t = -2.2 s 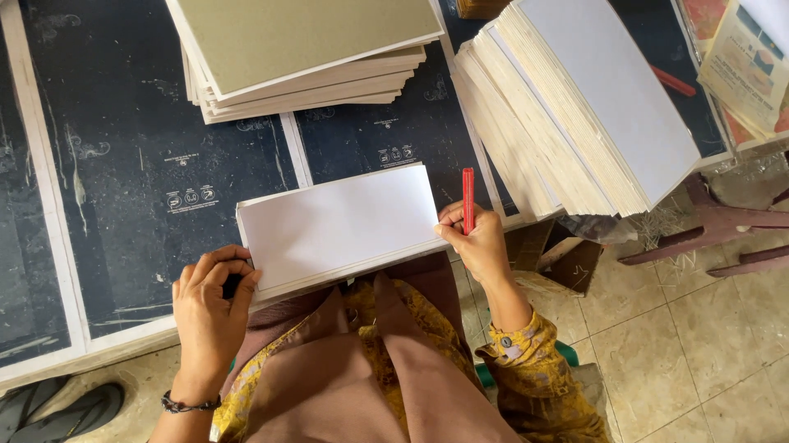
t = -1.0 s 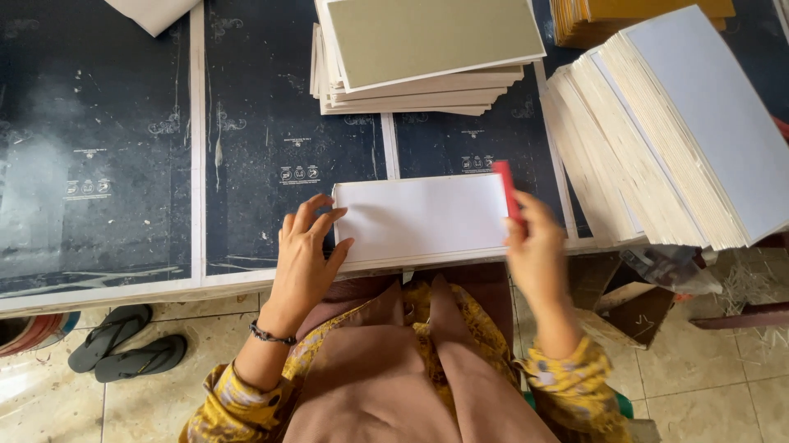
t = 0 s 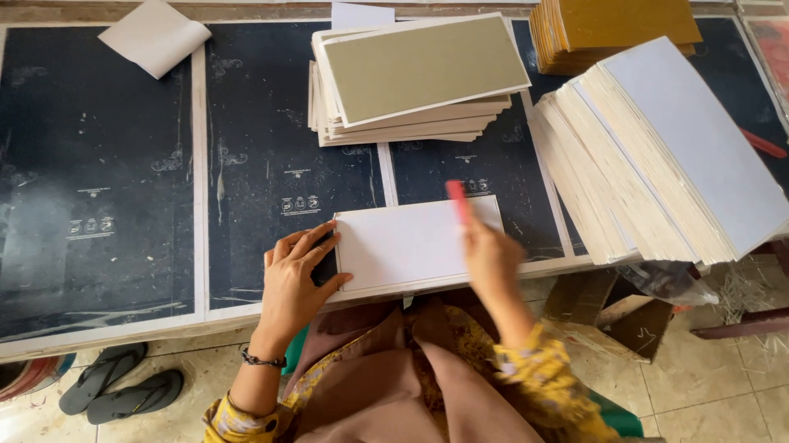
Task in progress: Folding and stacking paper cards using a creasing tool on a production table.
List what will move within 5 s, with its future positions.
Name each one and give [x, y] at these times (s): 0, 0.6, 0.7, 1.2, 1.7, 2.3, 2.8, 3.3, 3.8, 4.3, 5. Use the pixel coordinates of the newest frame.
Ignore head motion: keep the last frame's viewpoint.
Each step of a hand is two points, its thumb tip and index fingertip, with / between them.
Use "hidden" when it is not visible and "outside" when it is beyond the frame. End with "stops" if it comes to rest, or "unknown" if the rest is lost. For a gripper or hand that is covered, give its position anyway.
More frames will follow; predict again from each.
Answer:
red creasing tool: [461, 207] [401, 246] [483, 233] [479, 209] [523, 203] [523, 225] [545, 227] [547, 233] [485, 242] [467, 223] [543, 245]
olive card with white border: [425, 68] [425, 68] [425, 68] [425, 68] [433, 65] [419, 242] stops
white paper sheet: [154, 37] [154, 37] [154, 37] [154, 37] [154, 37] [154, 37] [154, 37] [164, 40] [354, 218] [488, 306] [421, 237]
left hand: [350, 277]/[338, 237] [360, 282]/[340, 230] [362, 281]/[341, 232] [353, 271]/[340, 232] [375, 108]/[381, 97] [366, 295]/[337, 248] [279, 173]/[271, 162] [183, 72]/[173, 67] [313, 245]/[317, 248] [443, 365]/[448, 335] [330, 262]/[324, 267]
right hand: [463, 231]/[462, 210] [412, 276]/[398, 236] [483, 258]/[484, 220] [474, 230]/[476, 195] [520, 221]/[529, 209] [507, 237]/[505, 230] [525, 226]/[519, 231] [521, 231]/[521, 228] [451, 253]/[447, 248] [445, 278]/[451, 278] [512, 247]/[519, 242]

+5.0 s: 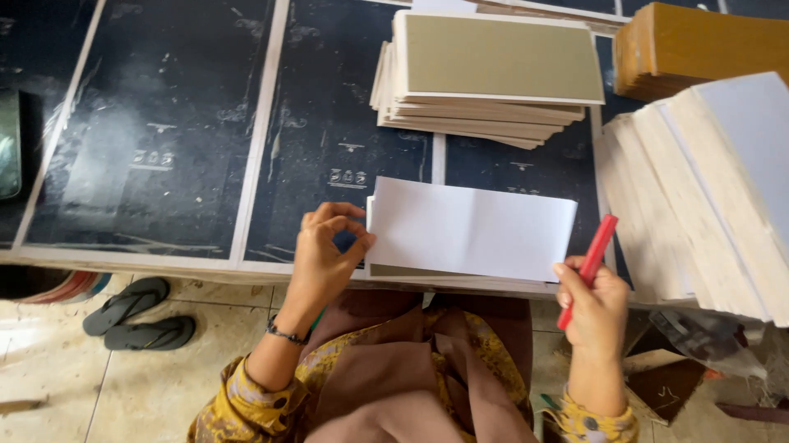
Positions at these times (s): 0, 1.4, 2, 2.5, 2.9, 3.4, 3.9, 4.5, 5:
red creasing tool: [589, 268] [574, 252] [567, 247] [572, 243] [443, 230] [522, 221] [534, 213] [542, 255] [557, 220]
white paper sheet: [471, 230] [455, 241] [458, 239] [463, 238] [459, 239] [451, 239] [448, 240] [451, 237] [459, 235]
left hand: [370, 239]/[362, 242] [372, 257]/[366, 255] [397, 263]/[403, 247] [411, 262]/[394, 205] [386, 269]/[380, 216] [381, 264]/[375, 216] [382, 270]/[374, 210] [383, 269]/[378, 213] [381, 257]/[380, 216]
right hand: [555, 264]/[563, 261] [541, 262]/[548, 267] [541, 264]/[548, 260] [545, 264]/[552, 256] [445, 253]/[445, 224] [522, 241]/[532, 202] [532, 234]/[540, 212] [537, 278]/[548, 256] [552, 236]/[564, 211]

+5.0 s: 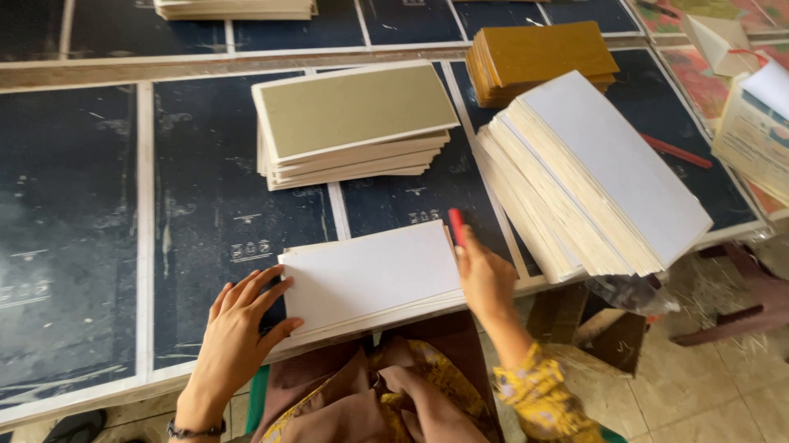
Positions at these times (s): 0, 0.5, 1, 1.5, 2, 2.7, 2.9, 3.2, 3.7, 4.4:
red creasing tool: [459, 233] [474, 224] [496, 242] [473, 240] [476, 249] [476, 268] [474, 258] [458, 249] [430, 246] [434, 248]
olive card with white border: [356, 110] [352, 113] [356, 285] [373, 270] [371, 270] [374, 275] [371, 280] stops
left hand: [299, 321]/[290, 280] [317, 157]/[317, 149] [321, 347]/[324, 337] [298, 281]/[274, 265] [292, 284]/[279, 251] [300, 300]/[284, 274] [304, 299]/[281, 284] [309, 298]/[281, 286] [309, 302]/[280, 283] [286, 290]/[275, 283]
right hand: [459, 248]/[462, 223] [468, 243]/[483, 234] [495, 236]/[492, 229] [450, 261]/[460, 247] [450, 261]/[460, 250] [449, 273]/[455, 266] [446, 273]/[460, 257] [446, 269]/[463, 256] [430, 254]/[434, 241] [435, 255]/[443, 250]

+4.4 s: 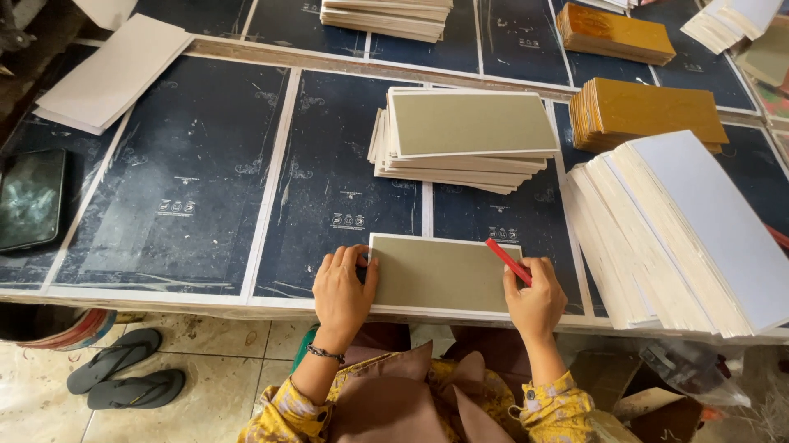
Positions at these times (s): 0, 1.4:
red creasing tool: [509, 263] [540, 310]
left hand: [375, 262]/[367, 254] [349, 257]/[336, 243]
right hand: [508, 270]/[518, 268] [502, 302]/[498, 301]

